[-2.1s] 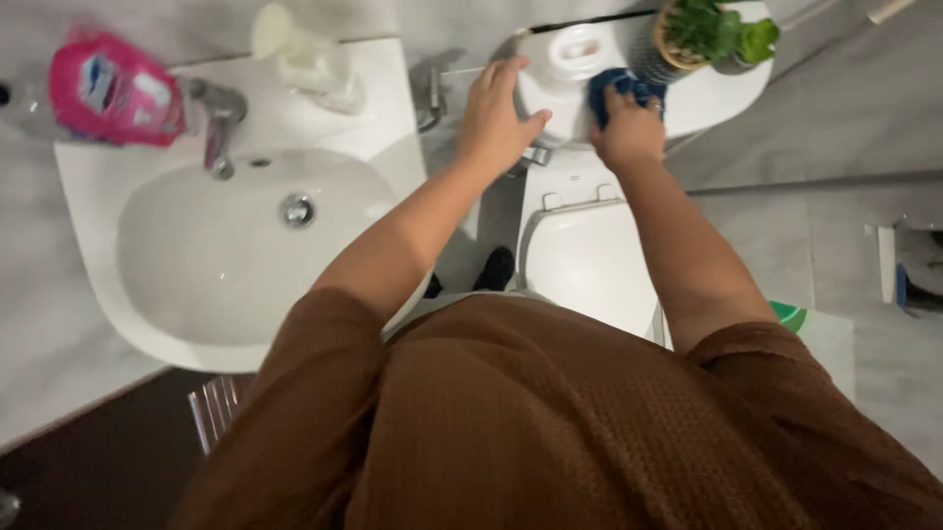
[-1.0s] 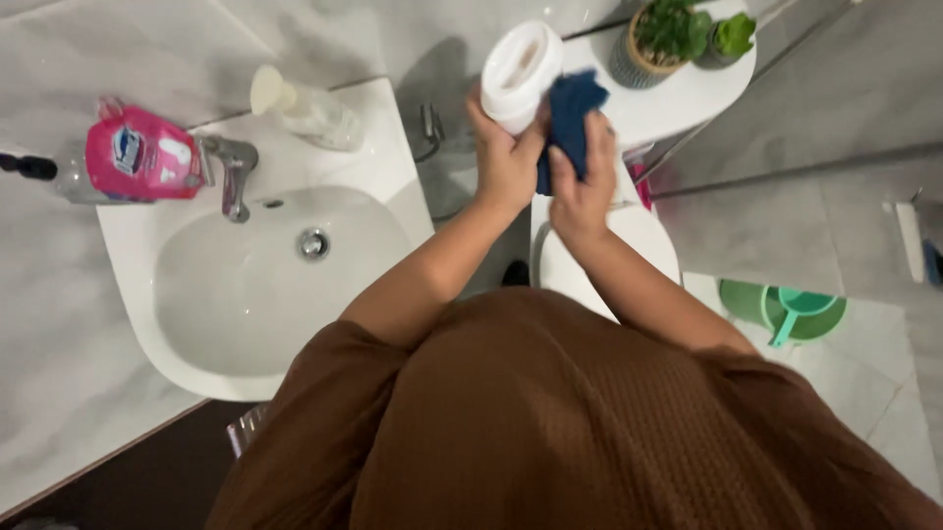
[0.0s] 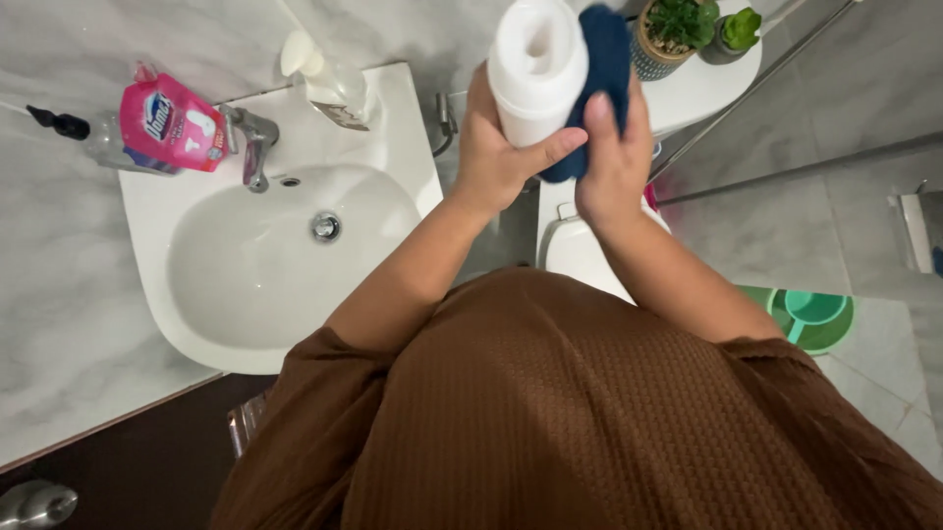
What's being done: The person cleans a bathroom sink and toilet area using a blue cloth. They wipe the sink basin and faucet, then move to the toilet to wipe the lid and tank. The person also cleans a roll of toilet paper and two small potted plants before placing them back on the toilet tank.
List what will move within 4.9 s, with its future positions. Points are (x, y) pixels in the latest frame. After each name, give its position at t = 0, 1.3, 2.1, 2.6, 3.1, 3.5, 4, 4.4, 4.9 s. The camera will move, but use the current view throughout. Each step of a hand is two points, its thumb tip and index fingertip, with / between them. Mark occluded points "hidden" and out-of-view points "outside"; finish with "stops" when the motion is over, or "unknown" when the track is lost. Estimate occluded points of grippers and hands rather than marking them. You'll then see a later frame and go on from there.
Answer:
blue cloth: (601, 74) (569, 126) (611, 99) (591, 120) (595, 94) (575, 92) (521, 90) (556, 70) (565, 80)
white oval plastic container: (536, 74) (520, 61) (566, 82) (606, 58) (598, 42) (576, 79) (506, 113) (529, 77) (541, 65)
left hand: (579, 139)/(524, 49) (552, 122)/(501, 42) (539, 133)/(501, 60) (573, 151)/(536, 77) (572, 137)/(547, 77) (537, 189)/(501, 125) (503, 226)/(445, 169) (506, 216)/(446, 166) (493, 222)/(442, 174)
right hand: (595, 105)/(604, 54) (564, 157)/(580, 97) (606, 126)/(623, 68) (576, 159)/(600, 99) (595, 122)/(602, 71) (565, 119)/(577, 85) (515, 113)/(517, 80) (545, 91)/(552, 59) (555, 97)/(560, 64)

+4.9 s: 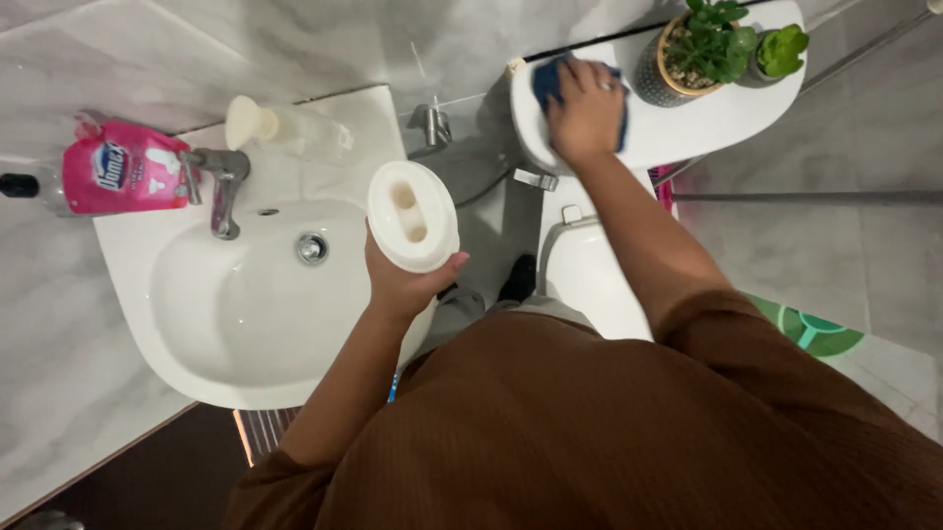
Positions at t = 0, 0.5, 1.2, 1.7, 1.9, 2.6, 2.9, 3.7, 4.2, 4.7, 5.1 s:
blue cloth: (563, 85) (568, 103) (599, 150) (596, 152) (596, 156) (574, 182) (570, 186) (681, 152) (651, 145) (648, 141) (655, 99)
white oval plastic container: (413, 216) (400, 226) (558, 139) (610, 87) (697, 104) stops
leafy plant in patterned pot with gold rim: (693, 54) (693, 54) (693, 54) (693, 54) (693, 54) (671, 108) (671, 113) (664, 204) (646, 197) stops
left hand: (459, 256)/(407, 201) (455, 260)/(404, 205) (558, 179)/(515, 139) (564, 138)/(536, 82) (550, 162)/(513, 108) (679, 163)/(629, 77) (678, 157)/(635, 82) (673, 249)/(621, 170) (640, 235)/(602, 166) (637, 238)/(617, 160) (640, 245)/(619, 159)
right hand: (551, 103)/(558, 66) (560, 121)/(567, 83) (593, 168)/(597, 139) (599, 174)/(600, 136) (596, 178)/(598, 140) (596, 213)/(596, 189) (596, 217)/(596, 196) (669, 169)/(678, 136) (656, 169)/(657, 127) (650, 164)/(649, 125) (647, 125)/(652, 88)

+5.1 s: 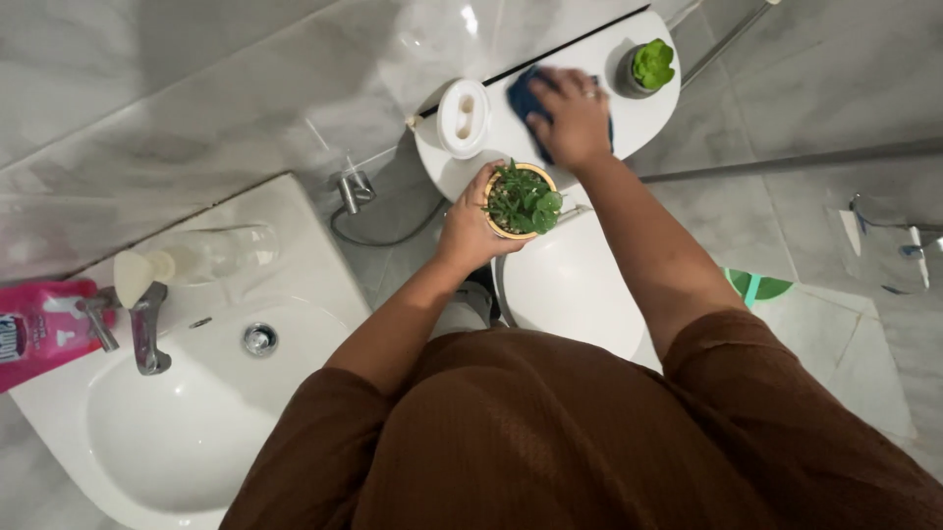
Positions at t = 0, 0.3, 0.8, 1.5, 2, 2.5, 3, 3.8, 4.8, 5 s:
blue cloth: (533, 97) (551, 121) (550, 127) (566, 97) (546, 134) (578, 228) (607, 206) (524, 313) (664, 331) (699, 322)
leafy plant in patterned pot with gold rim: (520, 200) (522, 201) (525, 202) (523, 204) (519, 202) (521, 201) (541, 250) (501, 266) (698, 297) (724, 301)
left hand: (532, 243)/(499, 162) (532, 241)/(501, 161) (531, 245)/(504, 162) (527, 245)/(502, 165) (525, 247)/(498, 167) (544, 252)/(499, 163) (551, 300)/(524, 177) (500, 292)/(490, 187) (651, 337)/(652, 193) (682, 356)/(695, 212)
right hand: (530, 123)/(529, 86) (551, 138)/(547, 104) (550, 145)/(543, 113) (557, 118)/(561, 82) (543, 151)/(539, 125) (618, 200)/(581, 183) (621, 213)/(614, 197) (565, 241)/(531, 224) (712, 293)/(675, 231) (734, 283)/(709, 232)

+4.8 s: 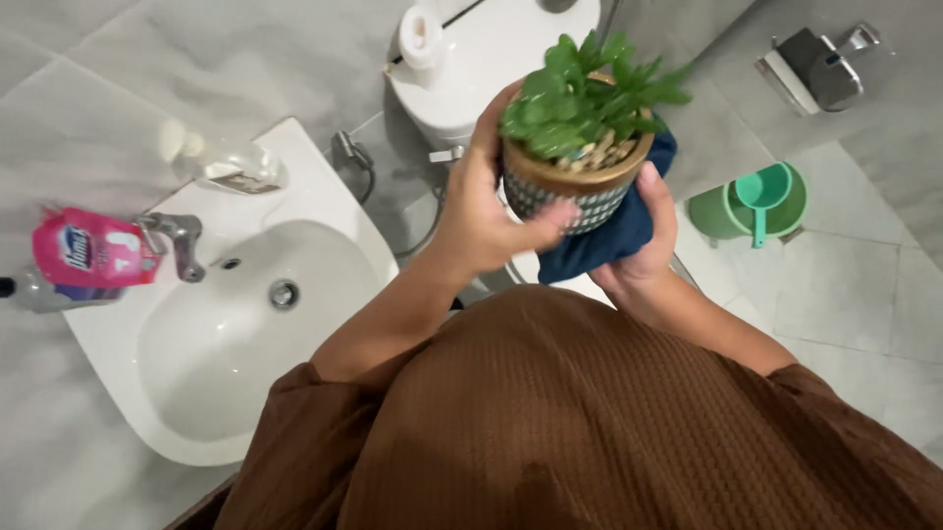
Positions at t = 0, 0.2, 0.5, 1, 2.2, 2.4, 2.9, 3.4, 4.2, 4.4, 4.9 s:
blue cloth: (616, 228) (649, 211) (636, 229) (667, 206) (631, 254) (655, 217) (623, 235) (646, 162) (661, 163) (673, 152) (624, 241)
leafy plant in patterned pot with gold rim: (575, 150) (587, 146) (606, 150) (615, 154) (608, 167) (621, 134) (573, 129) (563, 137) (575, 140) (598, 157) (581, 149)
left hand: (584, 225)/(525, 84) (621, 234)/(565, 86) (602, 223)/(597, 98) (641, 237)/(601, 93) (601, 228)/(609, 88) (630, 222)/(589, 65) (606, 207)/(550, 67) (603, 204)/(528, 83) (624, 214)/(543, 88) (630, 244)/(584, 88) (612, 242)/(547, 85)
right hand: (641, 173)/(596, 132) (663, 160)/(630, 123) (657, 148)/(606, 136) (679, 172)/(652, 129) (678, 170)/(624, 136) (674, 168)/(627, 134) (657, 150)/(590, 144) (626, 195)/(637, 138) (643, 190)/(691, 127) (652, 170)/(661, 123) (667, 137)/(578, 138)

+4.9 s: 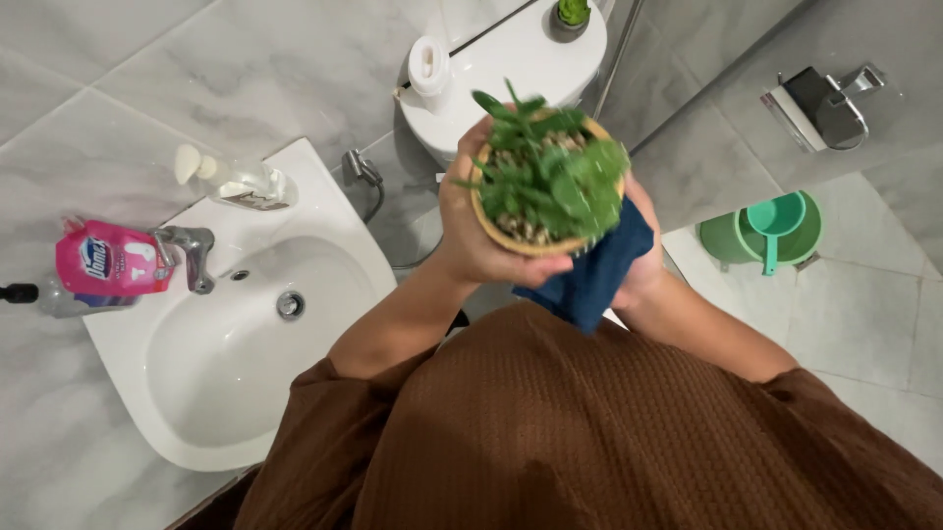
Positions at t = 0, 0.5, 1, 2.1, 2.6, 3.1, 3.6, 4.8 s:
blue cloth: (598, 268) (628, 256) (603, 255) (525, 167) (523, 152) (533, 172) (610, 258) (654, 193)
leafy plant in patterned pot with gold rim: (545, 180) (572, 189) (567, 161) (437, 26) (439, 21) (442, 50) (475, 75) (475, 75)
small succulent in gray pot: (570, 18) (570, 18) (570, 18) (570, 18) (570, 18) (570, 18) (570, 18) (630, 146)
left hand: (572, 274)/(509, 116) (570, 281)/(564, 107) (602, 242)/(535, 116) (523, 133)/(461, 74) (519, 119)/(457, 68) (514, 136)/(443, 89) (561, 133)/(499, 97) (641, 212)/(611, 107)
right hand: (643, 164)/(556, 161) (663, 235)/(660, 135) (627, 191)/(600, 148) (534, 119)/(522, 119) (527, 107)/(521, 109) (538, 132)/(540, 134) (639, 223)/(625, 229) (680, 184)/(662, 169)

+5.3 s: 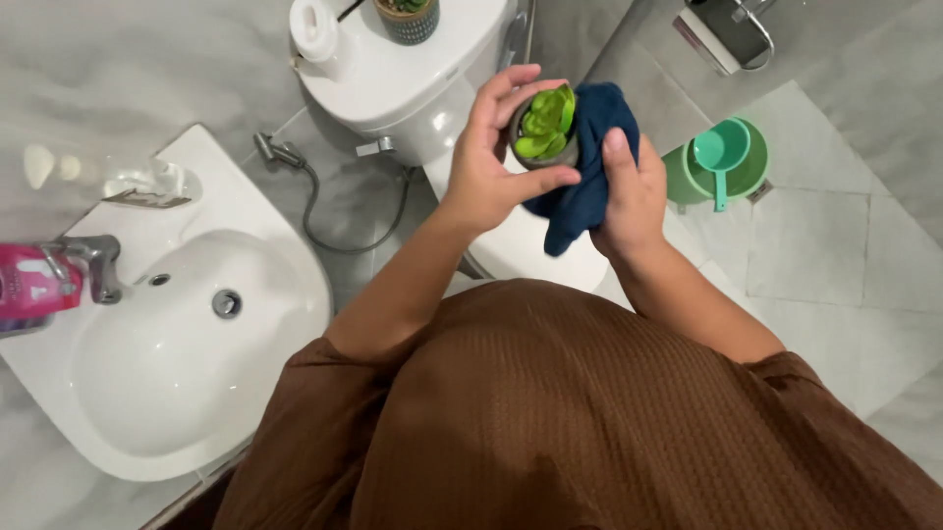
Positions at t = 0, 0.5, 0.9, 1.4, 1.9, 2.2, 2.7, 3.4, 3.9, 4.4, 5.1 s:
blue cloth: (592, 165) (558, 185) (508, 216) (506, 223) (533, 208) (524, 197) (527, 174) (527, 183) (523, 214) (524, 184) (519, 222)
small succulent in gray pot: (544, 127) (496, 157) (426, 166) (438, 157) (435, 174) (468, 136) (437, 142) (459, 133) (465, 153) (460, 129) (476, 159)
left hand: (577, 189)/(534, 73) (550, 196)/(497, 88) (494, 222)/(454, 93) (510, 198)/(457, 109) (483, 232)/(463, 123) (484, 188)/(455, 109) (498, 206)/(456, 110) (497, 196)/(457, 105) (466, 190)/(469, 110) (507, 178)/(461, 98) (451, 166)/(463, 92)
right hand: (618, 139)/(595, 124) (571, 178)/(560, 154) (525, 160)/(496, 146) (519, 178)/(498, 155) (539, 151)/(514, 144) (547, 165)/(532, 130) (527, 181)/(533, 149) (536, 166)/(545, 123) (551, 153)/(519, 138) (530, 154)/(549, 139) (557, 143)/(506, 144)

